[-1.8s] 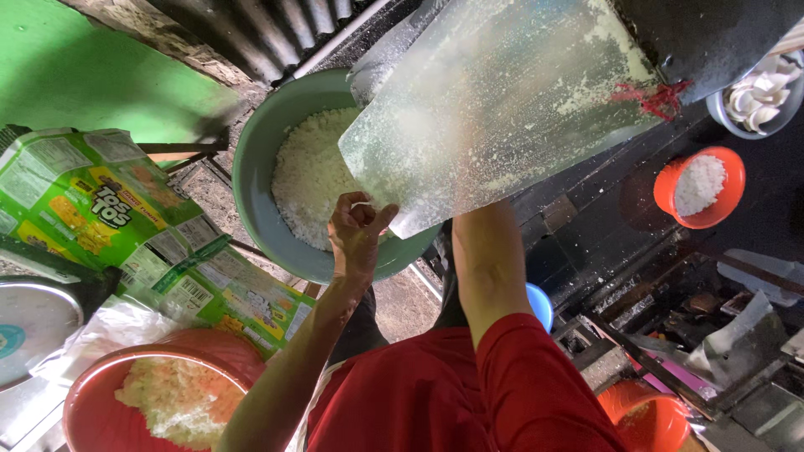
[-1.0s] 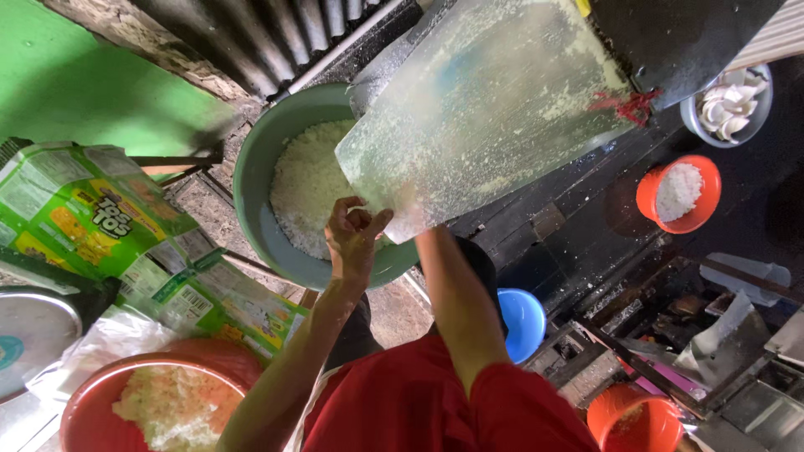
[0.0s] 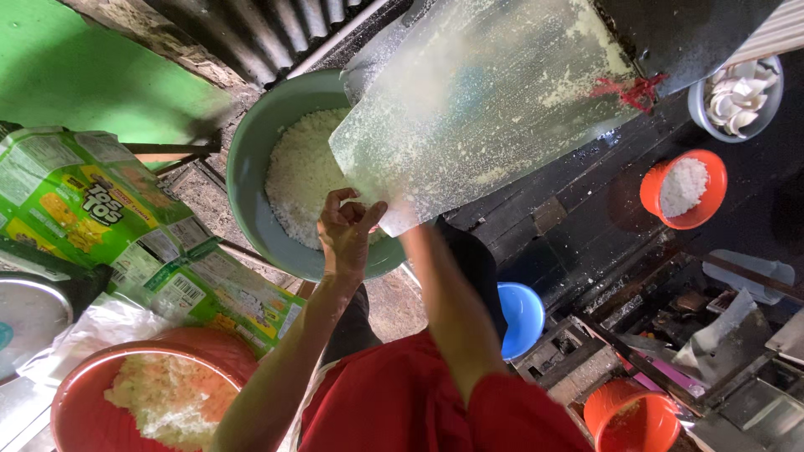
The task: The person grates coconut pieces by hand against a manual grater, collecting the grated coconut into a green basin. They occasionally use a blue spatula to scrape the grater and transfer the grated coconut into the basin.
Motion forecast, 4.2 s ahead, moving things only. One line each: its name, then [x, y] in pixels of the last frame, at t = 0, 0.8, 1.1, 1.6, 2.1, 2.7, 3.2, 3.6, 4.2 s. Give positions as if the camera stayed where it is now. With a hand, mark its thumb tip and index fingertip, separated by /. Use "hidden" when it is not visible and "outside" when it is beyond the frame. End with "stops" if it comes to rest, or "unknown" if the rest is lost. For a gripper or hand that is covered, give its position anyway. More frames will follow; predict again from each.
translucent plastic flap: [477, 107] [477, 103] [481, 101] [473, 112] [514, 92] stops
blue spatula: [465, 94] [514, 29] [470, 80] [409, 150] [358, 209] [354, 168] [387, 225] [373, 189] [381, 209]
left hand: [383, 205]/[362, 194] [384, 203]/[362, 192] [385, 202]/[362, 189] [379, 198]/[355, 182] [309, 213]/[264, 199] [292, 221]/[234, 217] [291, 225]/[242, 219] [303, 225]/[244, 223] [398, 226]/[337, 190]
right hand: [386, 154]/[389, 145] [430, 83]/[434, 74] [362, 170]/[369, 157] [383, 143]/[391, 129] [383, 238]/[395, 213] [357, 195]/[356, 162] [400, 225]/[400, 216] [398, 220]/[385, 198] [393, 252]/[392, 230]

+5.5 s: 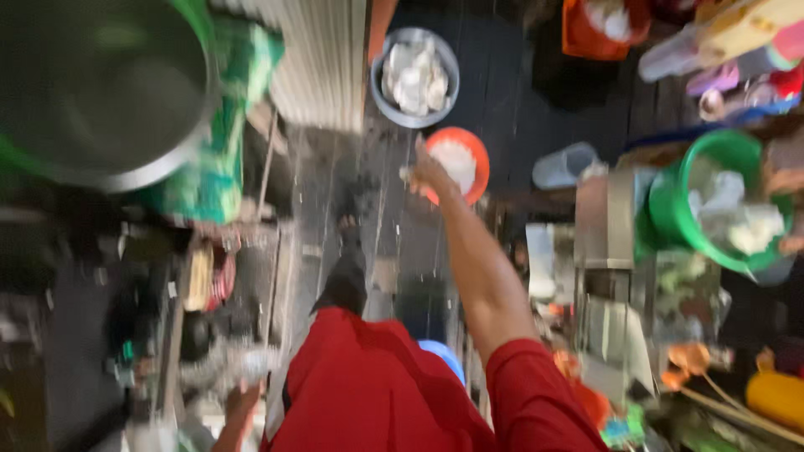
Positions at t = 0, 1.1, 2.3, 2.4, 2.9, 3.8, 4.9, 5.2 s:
grey basin of coconut pieces: [415, 78] [415, 78] [414, 84] [414, 85] [432, 123] [345, 152] [149, 123] [140, 123]
left hand: [272, 370]/[255, 372] [330, 202]/[314, 203] [395, 79]/[368, 76] [390, 82]/[370, 80] [388, 125]/[369, 127] [277, 210]/[290, 232] [158, 226]/[194, 232] [162, 226]/[196, 229]
right hand: [402, 179]/[421, 135] [437, 156]/[431, 154] [444, 81]/[447, 78] [444, 80]/[450, 77] [472, 133]/[481, 133] [410, 122]/[419, 117] [185, 42]/[186, 26] [170, 38]/[182, 31]

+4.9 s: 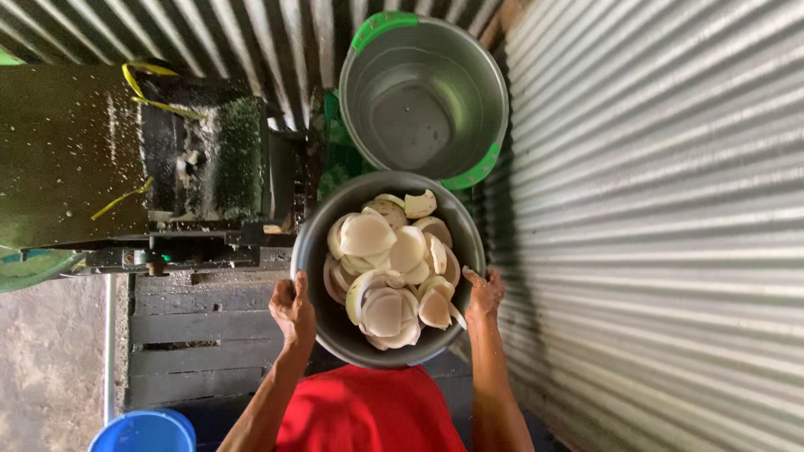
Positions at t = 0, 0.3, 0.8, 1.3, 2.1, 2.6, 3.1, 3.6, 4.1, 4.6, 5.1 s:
grey basin of coconut pieces: [388, 270] [388, 259] [383, 251] [386, 250] [408, 182] stops
grey basin with green handles: [423, 100] [423, 100] [417, 89] [443, 24] [458, 317] outside outside [421, 372] stops
left hand: [300, 272]/[299, 296] [302, 270]/[302, 294] [296, 266]/[298, 289] [322, 270]/[313, 275] [352, 224]/[371, 240] [295, 335]/[286, 326] [286, 385]/[292, 350] [282, 386]/[289, 349] [319, 403]/[320, 367] [246, 358]/[219, 346] [147, 351]/[120, 356]
right hand: [464, 267]/[477, 266] [466, 253]/[474, 256] [454, 138]/[458, 142] [481, 96]/[485, 99] [458, 428]/[454, 431] outside [409, 447]/[403, 441] [452, 417]/[445, 412] [356, 434]/[357, 433] [414, 379]/[409, 389] [371, 169]/[390, 148]

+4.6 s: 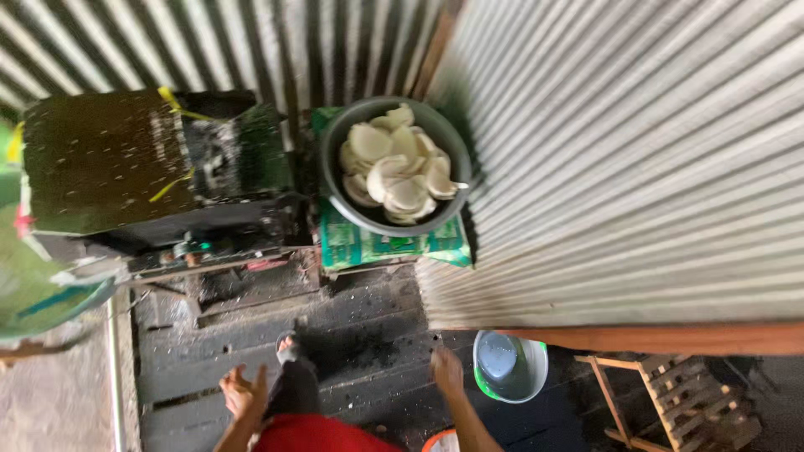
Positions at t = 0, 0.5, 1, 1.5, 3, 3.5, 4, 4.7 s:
white coconut piece: [369, 141] [369, 141] [369, 141] [269, 155] [265, 174] [250, 165] [251, 169] [255, 173]
left hand: [269, 358]/[242, 353] [174, 363]/[148, 376] [124, 371]/[108, 387] [86, 183]/[26, 154] [125, 178]/[54, 148] [125, 180]/[53, 151] stops
right hand: [429, 345]/[427, 356] [357, 157]/[369, 140] [357, 129]/[359, 112] [282, 149]/[277, 124] [286, 171]/[281, 166] [267, 168]/[252, 142] [276, 168]/[263, 155] [277, 168]/[275, 166]

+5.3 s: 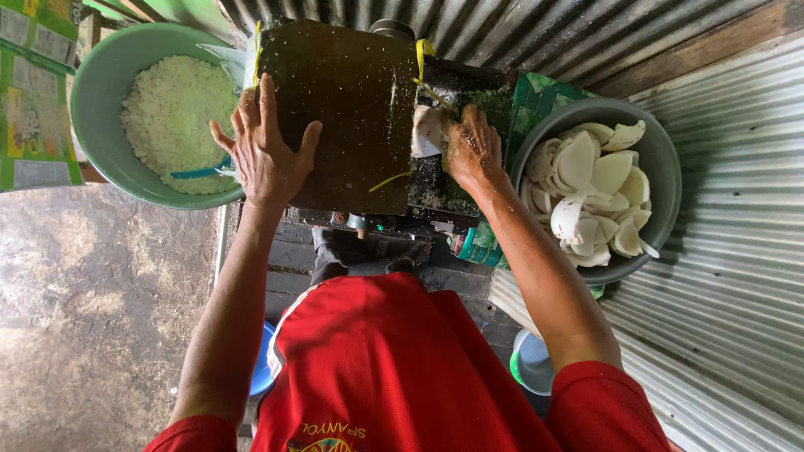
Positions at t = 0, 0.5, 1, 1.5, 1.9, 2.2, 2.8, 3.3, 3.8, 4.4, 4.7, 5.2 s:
right hand: [459, 142]/[454, 133] [454, 140]/[446, 126] [441, 147]/[439, 122] [445, 158]/[448, 140] [447, 154]/[443, 143] [445, 152]/[442, 144] [450, 149]/[441, 142] [439, 145]/[431, 131] [443, 157]/[444, 150] [439, 147]/[437, 148] [436, 143]/[437, 149] [433, 141]/[436, 145]

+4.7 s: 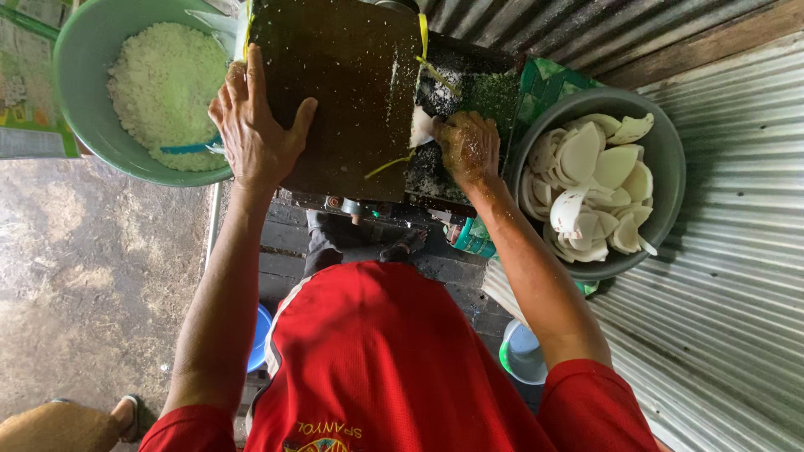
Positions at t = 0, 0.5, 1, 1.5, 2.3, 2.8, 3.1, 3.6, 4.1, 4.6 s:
white coconut piece: [579, 152] [579, 152] [579, 152] [579, 152] [579, 152] [579, 152] [574, 150] [568, 152] [467, 145] [439, 145]
left hand: [314, 102]/[245, 46] [314, 101]/[245, 46] [314, 102]/[246, 47] [314, 102]/[246, 46] [314, 102]/[244, 48] [298, 112]/[238, 54] [291, 111]/[234, 49] [290, 98]/[238, 42] [306, 92]/[248, 41] [320, 98]/[262, 44]
right hand: [437, 128]/[438, 135] [434, 126]/[438, 131] [434, 128]/[432, 132] [432, 127]/[434, 129] [430, 127]/[428, 129] [518, 129]/[523, 123] [564, 161]/[569, 155] [571, 166]/[576, 153] [484, 155]/[485, 113] [454, 155]/[459, 134]

